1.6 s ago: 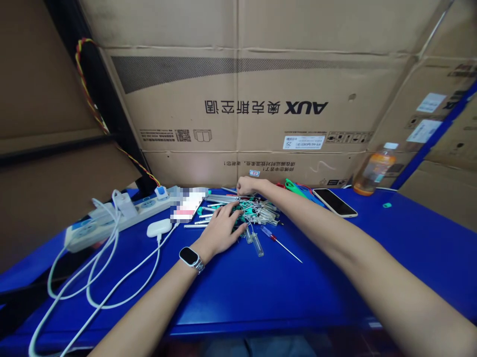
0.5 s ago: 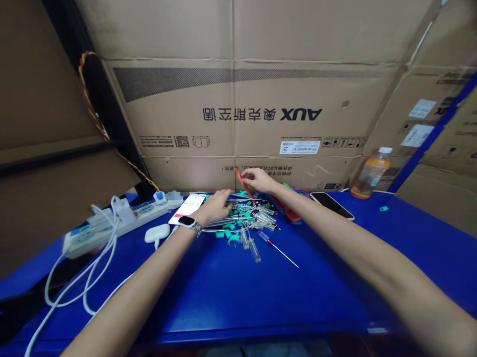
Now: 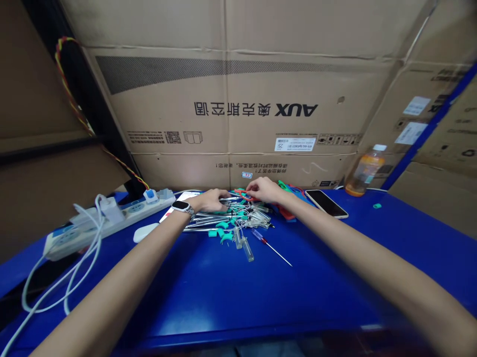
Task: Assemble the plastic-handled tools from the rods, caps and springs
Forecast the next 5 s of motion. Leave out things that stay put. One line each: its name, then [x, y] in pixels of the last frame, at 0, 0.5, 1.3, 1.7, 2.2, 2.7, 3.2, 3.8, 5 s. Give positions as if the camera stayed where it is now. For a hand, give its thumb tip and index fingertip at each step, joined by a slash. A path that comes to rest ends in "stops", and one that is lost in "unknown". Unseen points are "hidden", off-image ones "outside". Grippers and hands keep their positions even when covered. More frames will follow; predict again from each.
red plastic handle shell: hidden hidden [227, 205] [227, 205] [227, 205] [228, 205] [225, 206] [227, 204] [245, 204]
red plastic handle shell: [242, 193] hidden hidden hidden hidden [249, 196] [248, 194] [247, 199] [254, 194]
bunch of metal rods: hidden [232, 196] [220, 196] [222, 189] [225, 193] stops
left hand: [225, 208]/[231, 200] [227, 200]/[234, 197] [214, 210]/[220, 212] [214, 211]/[220, 212] [218, 201]/[222, 203] [217, 201]/[222, 203] [224, 208]/[218, 210] [220, 206]/[222, 206] [233, 203]/[233, 204]
right hand: [248, 194]/[247, 194] [234, 207]/[234, 193] [234, 201]/[233, 196] [236, 196]/[235, 191] [237, 198]/[235, 192] [259, 196]/[251, 193] [254, 196]/[248, 193] [254, 202]/[250, 200] [263, 200]/[260, 196]

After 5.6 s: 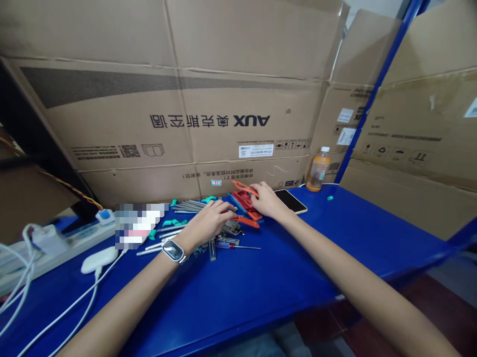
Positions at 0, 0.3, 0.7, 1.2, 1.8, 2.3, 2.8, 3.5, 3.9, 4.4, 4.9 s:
red plastic handle shell: [247, 222] [247, 222] [222, 220] [207, 250] [202, 272] [202, 272] [202, 272] [202, 272] [202, 272] [202, 272] [208, 272]
red plastic handle shell: [245, 189] [243, 197] stops
clear plastic cylinder with valve: hidden hidden hidden hidden hidden hidden [225, 227] [228, 214] [223, 233] [222, 241] [224, 250]
long metal rod: hidden hidden hidden hidden hidden hidden hidden [194, 214] [181, 233] [148, 258] [145, 267]
left hand: [225, 216]/[236, 219] [220, 217]/[232, 217] [213, 213]/[229, 204] [205, 262]/[202, 247] [198, 255]/[197, 256] [197, 223]/[198, 223] [194, 214]/[201, 211] [200, 212]/[204, 209] [190, 234]/[191, 232] [204, 250]/[207, 247] [199, 271]/[206, 271]
right hand: [255, 196]/[248, 191] [246, 198]/[247, 194] [222, 226]/[221, 214] [209, 259]/[205, 245] [210, 252]/[222, 250] [218, 245]/[225, 245] [225, 228]/[226, 227] [220, 217]/[225, 216] [211, 242]/[220, 240] [208, 248]/[217, 249] [215, 253]/[216, 253]

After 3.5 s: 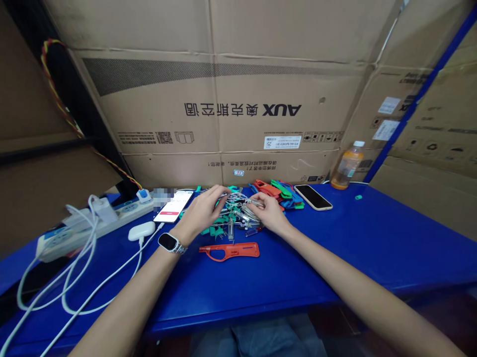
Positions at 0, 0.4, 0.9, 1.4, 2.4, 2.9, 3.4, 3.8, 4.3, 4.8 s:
red plastic handle shell: [233, 251] [233, 251] [233, 251] [236, 252] [242, 242] [241, 242] [240, 243] [240, 245] stops
clear plastic cylinder with valve: [252, 202] [250, 219] [248, 226] [248, 235] [242, 229] [240, 236] [241, 236] [241, 234] [241, 241] [242, 241]
long metal rod: [221, 198] [210, 215] [183, 233] [180, 241] [187, 234] [186, 234] [184, 236] stops
left hand: [228, 197]/[231, 195] [218, 217]/[218, 215] [231, 233]/[233, 230] [227, 250]/[231, 252] [232, 245]/[232, 247] [230, 247]/[231, 249] [233, 245]/[233, 246] [234, 236]/[236, 236] [231, 256]/[234, 241] [234, 251]/[236, 238]
right hand: [245, 205]/[249, 204] [239, 226]/[245, 226] [235, 231]/[242, 234] [240, 237]/[240, 238] [245, 226]/[240, 225] [247, 240]/[240, 240] [247, 238]/[241, 238] [248, 238]/[241, 238] [250, 242]/[244, 244] [245, 244]/[240, 242]

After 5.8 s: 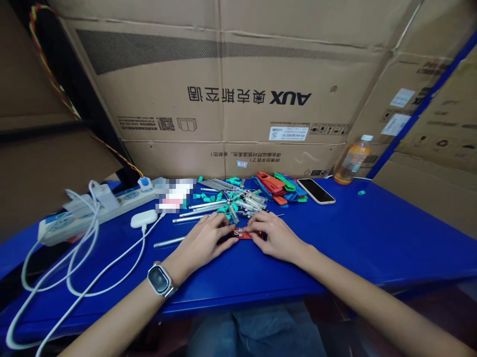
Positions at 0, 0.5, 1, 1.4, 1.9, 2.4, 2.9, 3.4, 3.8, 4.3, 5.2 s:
red plastic handle shell: [244, 235] [239, 234] [229, 235] [230, 235] [229, 235] [229, 236] [229, 236] [231, 236] [243, 232] stops
clear plastic cylinder with valve: [244, 231] [246, 230] hidden hidden hidden hidden hidden hidden [254, 228] stops
long metal rod: [174, 241] [161, 249] [180, 243] [193, 239] [208, 235] stops
left hand: [237, 239]/[238, 230] [224, 235]/[231, 230] [222, 231]/[226, 233] [220, 230]/[223, 234] [215, 235]/[224, 226] [212, 233]/[221, 234] [214, 234]/[220, 237] [218, 232]/[222, 235] [220, 225]/[222, 225] [226, 198]/[229, 198] [225, 211]/[228, 212]
right hand: [251, 233]/[246, 236] [254, 230]/[248, 233] [237, 229]/[235, 232] [240, 229]/[237, 233] [241, 228]/[239, 231] [240, 228]/[238, 232] [241, 228]/[239, 232] [240, 228]/[239, 231] [252, 211]/[251, 215] [254, 208]/[253, 211] [252, 210]/[251, 211]

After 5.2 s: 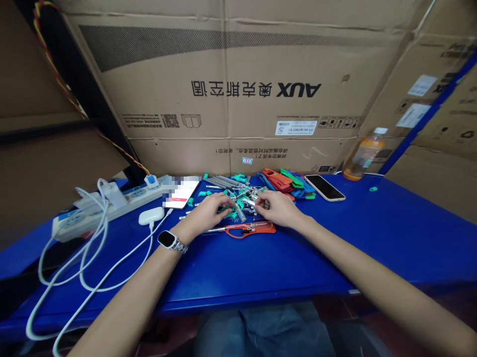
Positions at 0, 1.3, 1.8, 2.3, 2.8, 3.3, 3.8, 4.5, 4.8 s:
green plastic trigger cap: hidden [231, 199] [246, 200] [243, 203] [247, 208] [241, 215] [235, 229] [239, 229] [240, 229]
left hand: [232, 209]/[235, 209] [229, 207]/[229, 210] [243, 207]/[245, 205] [250, 215]/[238, 218] [244, 211]/[247, 207] [239, 214]/[241, 214] [230, 226]/[231, 229] [232, 226]/[235, 229] [235, 225]/[238, 228]
right hand: [258, 207]/[258, 209] [244, 205]/[246, 209] [250, 199]/[254, 207] [243, 200]/[246, 205] [246, 198]/[248, 203] [243, 210]/[246, 218] [256, 234]/[254, 237] [258, 237]/[250, 237] [260, 238]/[250, 238]

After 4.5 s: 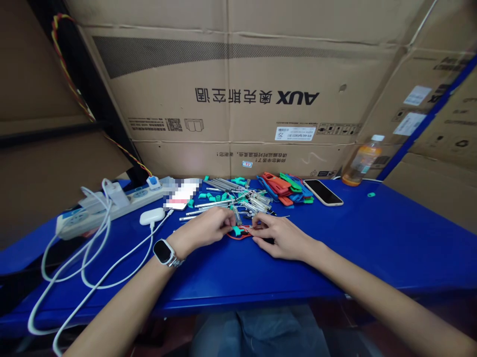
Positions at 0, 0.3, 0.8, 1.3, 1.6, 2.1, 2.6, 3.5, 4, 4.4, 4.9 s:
red plastic handle shell: [244, 232] [245, 232] [239, 234] [240, 234] [240, 235] [244, 235] [254, 231] [259, 231] [254, 230] stops
green plastic trigger cap: [237, 231] [238, 231] [243, 231] [247, 230] [248, 231] [242, 228] stops
left hand: [230, 227]/[234, 231] [234, 227]/[236, 230] [237, 231]/[238, 230] [239, 235]/[237, 238] [239, 235]/[236, 239] [236, 236]/[236, 238] [248, 236]/[251, 232] [249, 238]/[253, 231] [242, 208]/[239, 213] [255, 204]/[251, 209] [249, 206]/[248, 211]
right hand: [255, 239]/[248, 239] [257, 240]/[248, 240] [243, 232]/[241, 227] [246, 231]/[245, 232] [247, 230]/[246, 233] [245, 231]/[239, 226] [263, 228]/[263, 230] [261, 210]/[257, 213] [253, 180]/[250, 183] [268, 186]/[271, 187] [274, 188]/[270, 188]

